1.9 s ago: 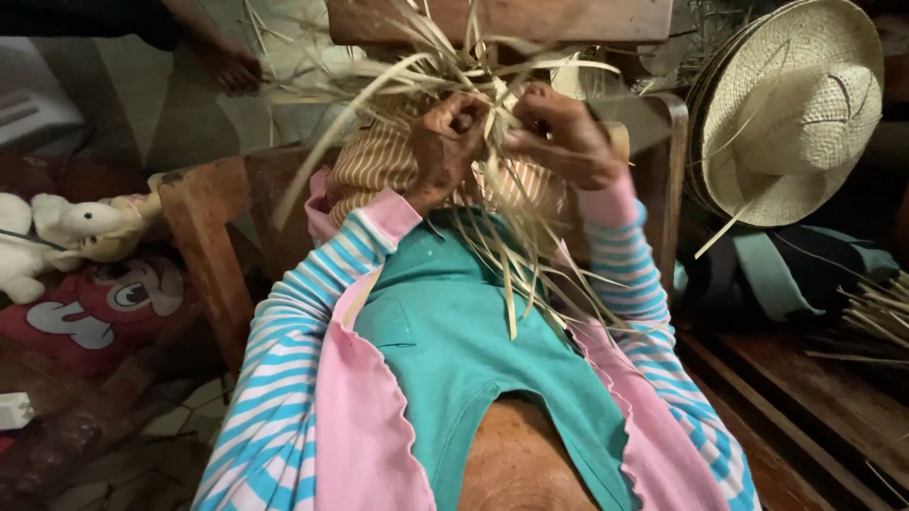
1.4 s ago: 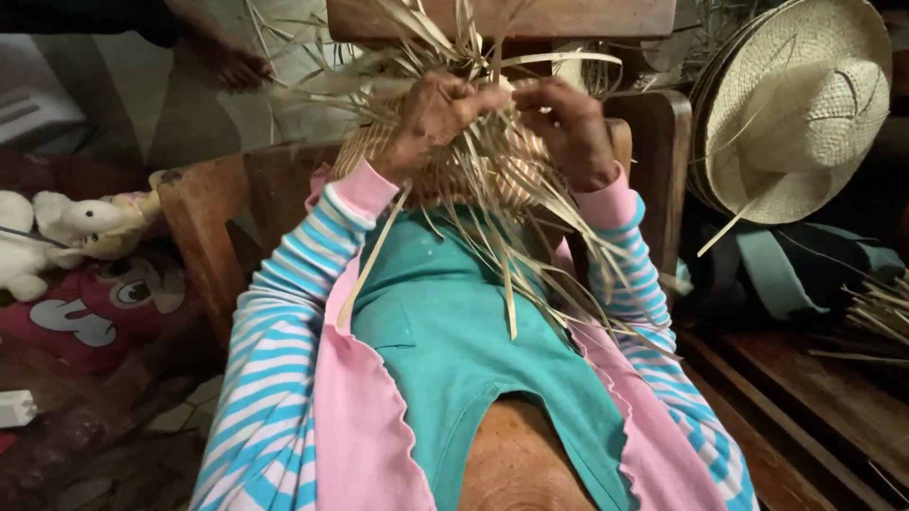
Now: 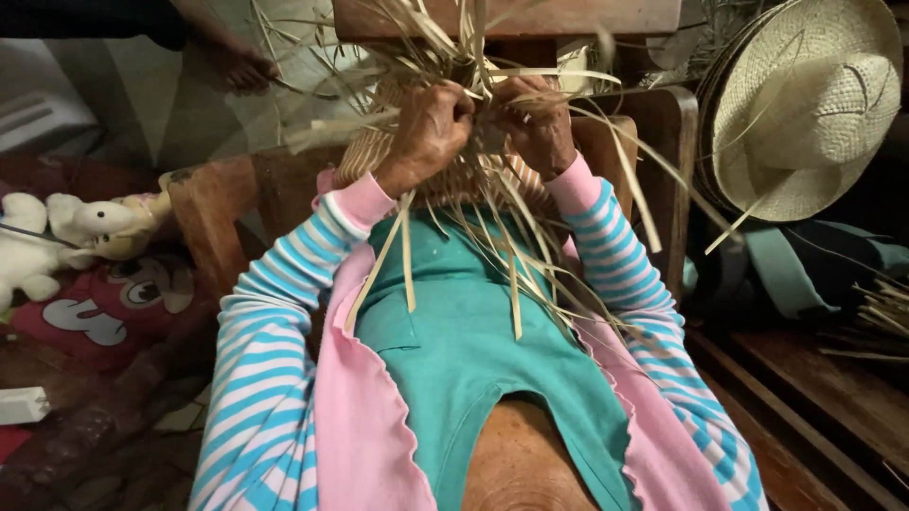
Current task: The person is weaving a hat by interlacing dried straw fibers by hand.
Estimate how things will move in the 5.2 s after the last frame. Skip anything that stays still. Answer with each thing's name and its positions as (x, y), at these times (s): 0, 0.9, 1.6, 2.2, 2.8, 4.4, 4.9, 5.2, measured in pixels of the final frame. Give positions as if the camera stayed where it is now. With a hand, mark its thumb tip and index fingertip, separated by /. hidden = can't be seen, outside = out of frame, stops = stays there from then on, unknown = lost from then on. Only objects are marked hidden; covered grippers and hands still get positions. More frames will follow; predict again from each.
left hand: (464, 112)/(473, 116) (485, 121)/(482, 129) (478, 123)/(472, 127) (490, 129)/(491, 123) (479, 123)/(485, 127) (487, 114)/(487, 103) (464, 100)/(475, 90) (494, 101)/(486, 110)
right hand: (490, 113)/(493, 112) (502, 122)/(502, 125) (500, 98)/(489, 89) (502, 112)/(501, 112) (492, 121)/(497, 118) (494, 99)/(495, 92) (509, 89)/(498, 93) (506, 96)/(503, 94)

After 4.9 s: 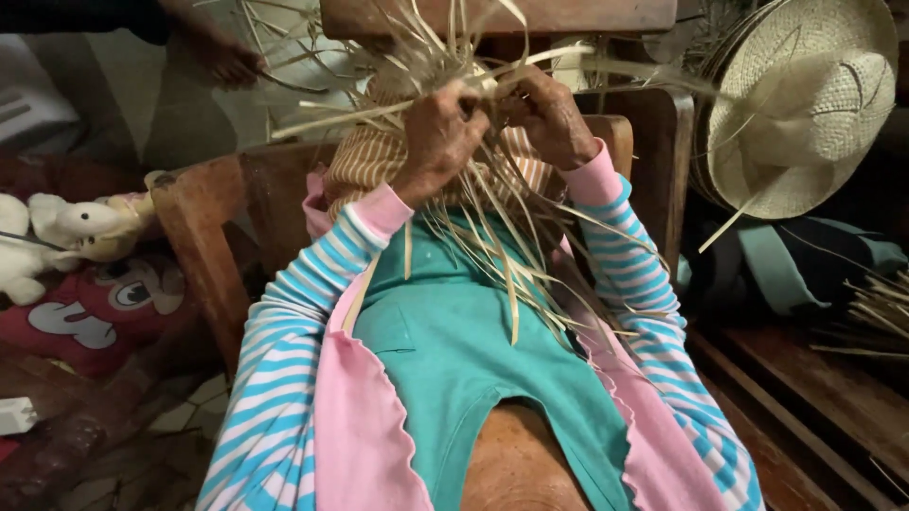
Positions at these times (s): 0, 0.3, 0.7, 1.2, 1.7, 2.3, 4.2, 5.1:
partly woven straw hat with loose strands: (486, 97) (486, 98) (485, 110) (469, 105) (463, 100) (467, 108) (468, 100) (472, 101)
left hand: (456, 104)/(467, 94) (487, 104)/(479, 113) (471, 103)/(476, 104) (466, 113)/(463, 122) (453, 146)/(451, 115) (476, 117)/(466, 120) (445, 132)/(464, 111) (466, 125)/(465, 131)
right hand: (502, 94)/(491, 99) (498, 101)/(496, 99) (422, 226)/(411, 221) (476, 124)/(479, 110) (472, 111)/(483, 115) (476, 106)/(481, 104) (483, 108)/(485, 106) (528, 113)/(496, 105)

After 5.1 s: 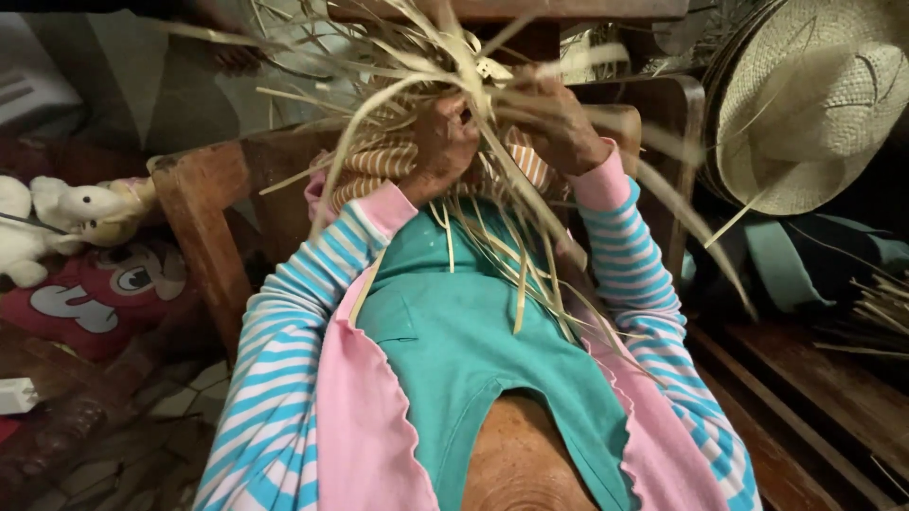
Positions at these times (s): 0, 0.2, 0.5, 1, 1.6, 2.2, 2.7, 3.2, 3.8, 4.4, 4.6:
partly woven straw hat with loose strands: (481, 88) (489, 99) (493, 90) (495, 32) (491, 55) (502, 67) (498, 62) (486, 71) stops
left hand: (474, 113)/(473, 119) (489, 101)/(484, 100) (484, 89)/(478, 104) (499, 48)/(483, 62) (485, 62)/(479, 77) (502, 70)/(487, 59) (508, 51)/(455, 74) (487, 77)/(471, 98) (485, 87)/(478, 101) (468, 89)/(468, 79) (490, 82)/(488, 77)
right hand: (539, 101)/(506, 92) (665, 154)/(617, 105) (518, 115)/(511, 96) (512, 82)/(516, 56) (515, 72)/(503, 61) (567, 82)/(574, 59) (517, 73)/(501, 69) (497, 95)/(490, 83) (486, 96)/(486, 87) (493, 67)/(486, 60) (498, 63)/(489, 46)

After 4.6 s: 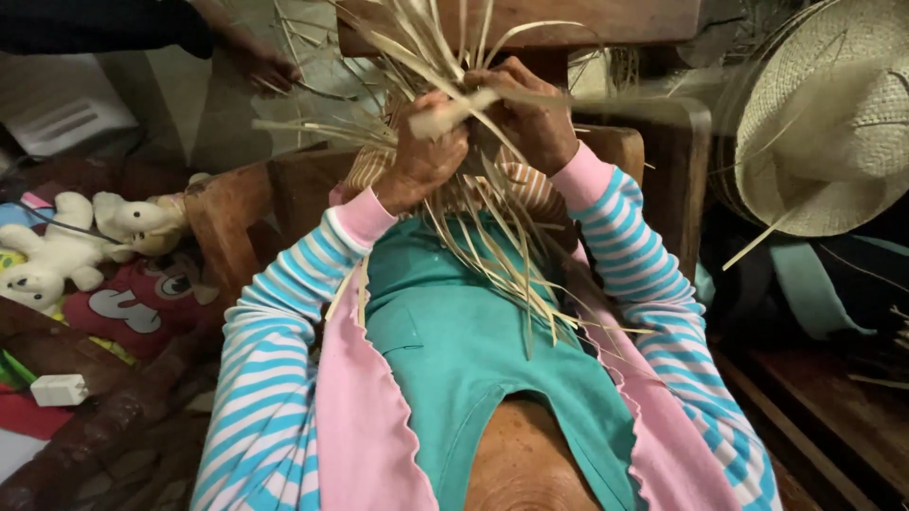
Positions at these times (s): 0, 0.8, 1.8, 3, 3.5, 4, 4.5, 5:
left hand: (480, 113)/(479, 108) (477, 108)/(454, 140) (474, 123)/(462, 110) (472, 107)/(466, 125) (451, 103)/(437, 119) (458, 120)/(455, 127) (474, 115)/(472, 127) (466, 131)/(475, 119)
right hand: (484, 97)/(475, 82) (468, 98)/(476, 99) (499, 104)/(472, 106) (466, 193)/(464, 205) (472, 112)/(460, 105) (475, 112)/(468, 101) (484, 136)/(482, 133) (491, 94)/(490, 93)

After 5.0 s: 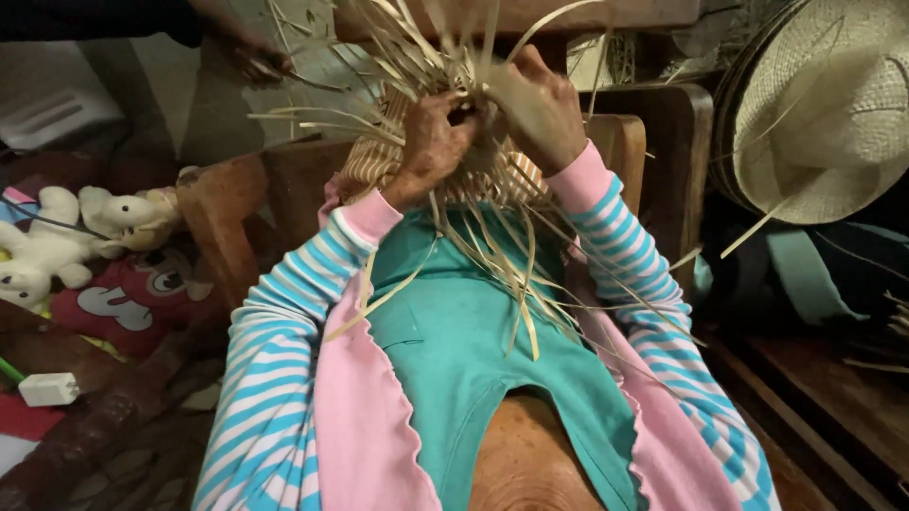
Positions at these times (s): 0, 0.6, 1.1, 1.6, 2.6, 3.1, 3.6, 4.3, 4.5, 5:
left hand: (467, 120)/(476, 108) (482, 107)/(479, 115) (462, 106)/(450, 122) (459, 112)/(443, 136) (464, 108)/(462, 120) (475, 126)/(459, 118) (474, 126)/(470, 119) (477, 118)/(484, 98) (467, 120)/(476, 104) (486, 123)/(475, 115)
right hand: (494, 81)/(493, 80) (508, 120)/(492, 123) (439, 196)/(428, 201) (437, 222)/(416, 223) (475, 108)/(471, 103) (474, 107)/(480, 106) (482, 105)/(481, 99) (490, 111)/(486, 96) (484, 118)/(492, 112) (485, 119)/(489, 99)

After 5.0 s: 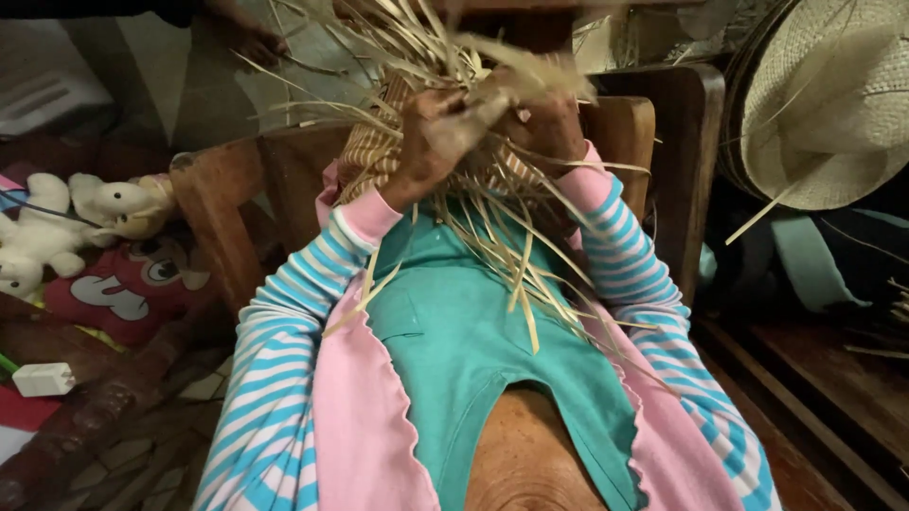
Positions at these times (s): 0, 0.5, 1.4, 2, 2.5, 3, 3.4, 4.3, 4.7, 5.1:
left hand: (490, 104)/(479, 96) (478, 98)/(460, 116) (493, 111)/(492, 102) (472, 97)/(473, 92) (475, 103)/(463, 114) (461, 104)/(465, 98) (467, 111)/(464, 115) (501, 132)/(543, 120) (313, 201)/(357, 129) (507, 30)/(460, 57)
right hand: (489, 100)/(494, 79) (487, 123)/(491, 119) (494, 96)/(489, 99) (496, 99)/(494, 111) (463, 168)/(458, 164) (478, 97)/(483, 90) (497, 83)/(497, 94) (496, 104)/(493, 100) (494, 97)/(498, 92) (495, 92)/(496, 84)

